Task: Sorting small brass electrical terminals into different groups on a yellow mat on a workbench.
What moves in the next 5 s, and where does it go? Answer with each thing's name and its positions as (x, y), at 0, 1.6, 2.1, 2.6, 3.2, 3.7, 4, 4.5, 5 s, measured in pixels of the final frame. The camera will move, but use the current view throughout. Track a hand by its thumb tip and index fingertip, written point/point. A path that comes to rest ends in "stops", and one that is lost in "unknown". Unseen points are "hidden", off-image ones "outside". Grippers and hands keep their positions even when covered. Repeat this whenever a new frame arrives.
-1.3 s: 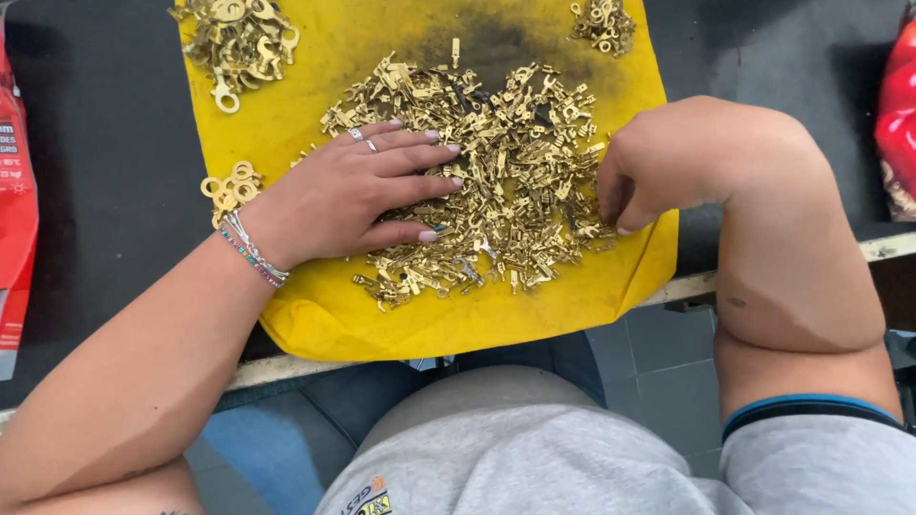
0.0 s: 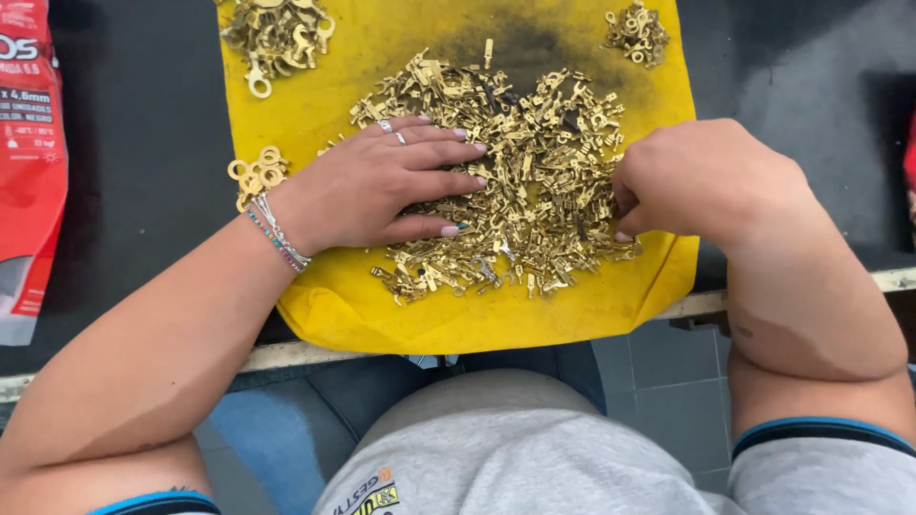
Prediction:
right hand: (629, 234)/(639, 221) (579, 185)/(573, 171) unknown

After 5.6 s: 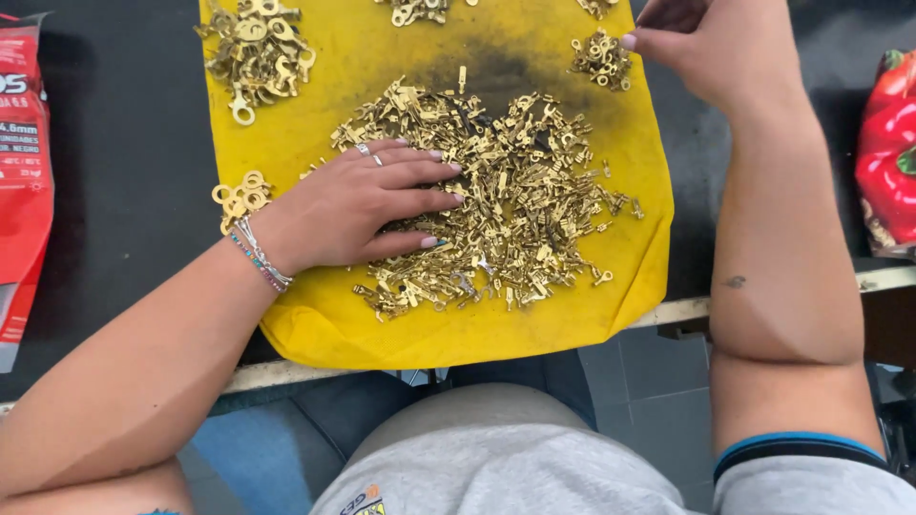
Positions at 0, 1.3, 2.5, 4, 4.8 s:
small brass ring terminal: hidden (585, 136) (477, 18) hidden hidden
left hand: (433, 243)/(460, 200) (431, 225)/(456, 188) (436, 229)/(458, 195) (420, 232)/(411, 199) (425, 216)/(422, 193)
right hand: (624, 47)/(641, 40) (599, 142)/(586, 128) (485, 19)/(482, 0) (495, 193)/(472, 161) (526, 157)/(519, 141)

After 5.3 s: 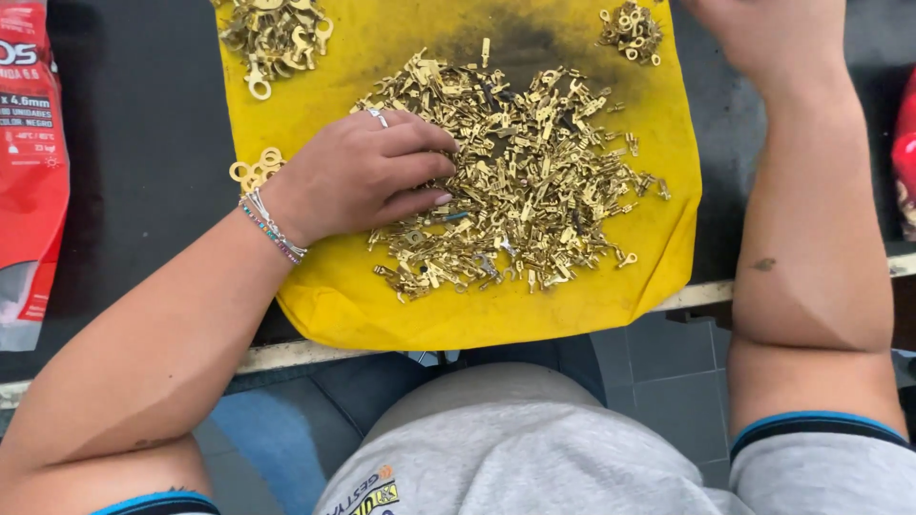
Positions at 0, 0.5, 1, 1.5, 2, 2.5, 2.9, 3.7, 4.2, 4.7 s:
left hand: (447, 195)/(448, 169) (404, 128)/(429, 131) (437, 188)/(457, 141) (443, 187)/(452, 153) (439, 166)/(448, 140) (439, 170)/(448, 147) (438, 169)/(448, 149) (436, 172)/(445, 154) (433, 160)/(444, 142) (446, 246)/(477, 204)

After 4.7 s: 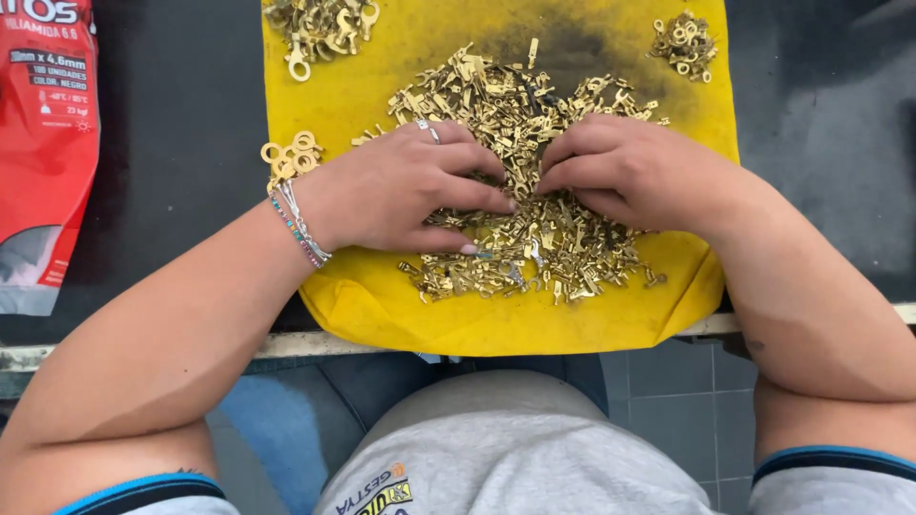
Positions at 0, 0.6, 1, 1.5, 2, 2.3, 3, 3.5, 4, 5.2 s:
brass ring terminal: hidden (432, 249) (432, 249) (432, 249) (432, 249) (432, 249) (432, 249) (432, 249) (432, 249) (449, 223)
left hand: (472, 249)/(509, 210) (477, 237)/(481, 188) (462, 146)/(473, 105) (460, 131)/(463, 109) (423, 204)/(455, 154) (430, 233)/(471, 153) (424, 279)/(482, 191) (419, 263)/(434, 250) (439, 244)/(440, 241) (448, 237)/(456, 228)
right hand: (571, 188)/(543, 190) (590, 175)/(572, 176) (570, 202)/(541, 186) (565, 225)/(534, 195) (557, 235)/(514, 202) (551, 271)/(498, 230) (540, 297)/(498, 256) (535, 283)/(495, 236) (523, 312)/(471, 263) (602, 272)/(518, 228)

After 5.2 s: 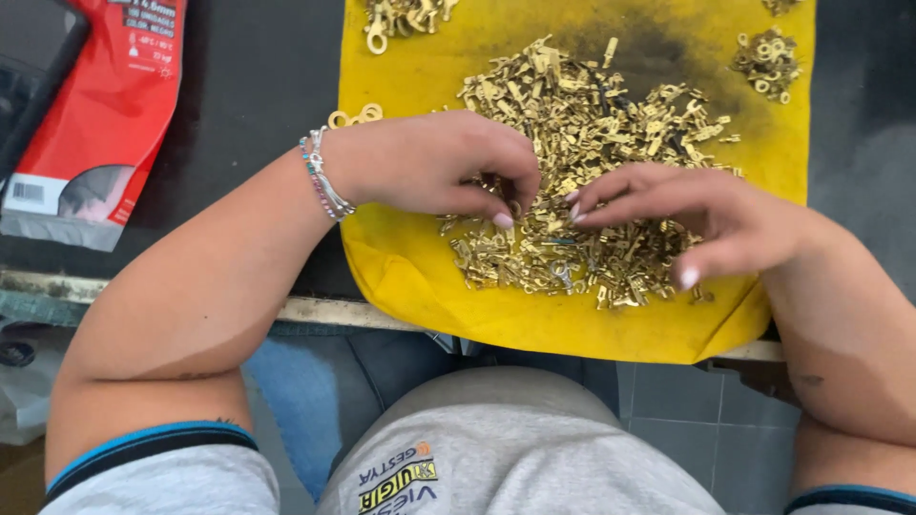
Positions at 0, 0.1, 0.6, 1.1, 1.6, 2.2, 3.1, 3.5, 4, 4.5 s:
brass ring terminal: (512, 212) (523, 197) (539, 205) (542, 84) outside hidden hidden hidden hidden hidden
left hand: (508, 226)/(517, 218) (513, 210)/(528, 196) (515, 200)/(537, 203) (535, 106)/(548, 79) outside (568, 179)/(589, 91) (547, 267)/(611, 196) (554, 287)/(602, 240) (539, 191)/(555, 154) (523, 164)/(539, 155)
right hand: (671, 279)/(584, 225) (726, 244)/(613, 194) (844, 78)/(798, 64) (806, 11)/(836, 42) (774, 44)/outside (656, 173)/(652, 110) (662, 228)/(630, 195) (689, 235)/(660, 215) (673, 215)/(653, 185) (654, 217)/(633, 170)

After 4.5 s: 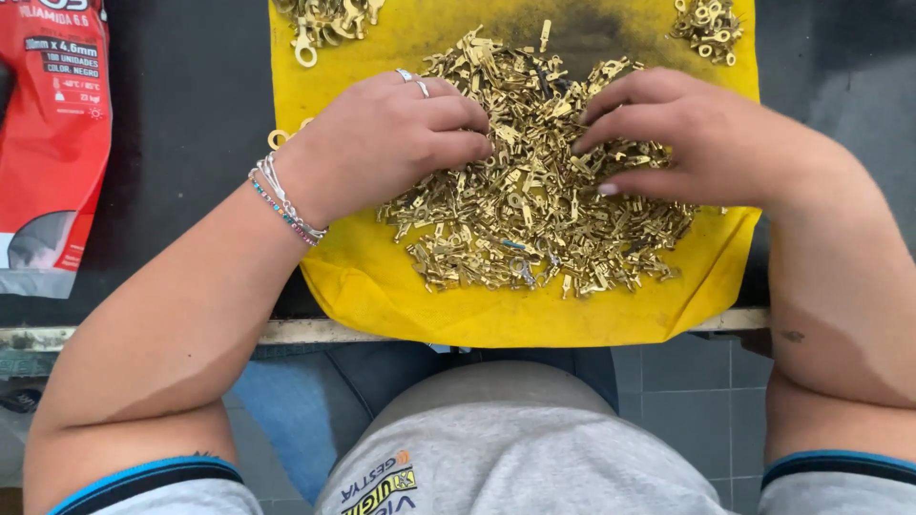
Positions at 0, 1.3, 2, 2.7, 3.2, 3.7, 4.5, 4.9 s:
brass ring terminal: hidden hidden hidden (556, 145) (538, 160) hidden hidden hidden
left hand: (468, 161)/(482, 150) (478, 231)/(522, 156) (446, 80)/(461, 64) (475, 143)/(489, 82) (535, 170)/(504, 159) unknown
right hand: (607, 198)/(580, 153) (601, 248)/(545, 178) (536, 214)/(514, 185) (561, 154)/(562, 152) (552, 170)/(548, 157) (567, 153)/(566, 125) (594, 201)/(560, 115) (605, 189)/(592, 135)

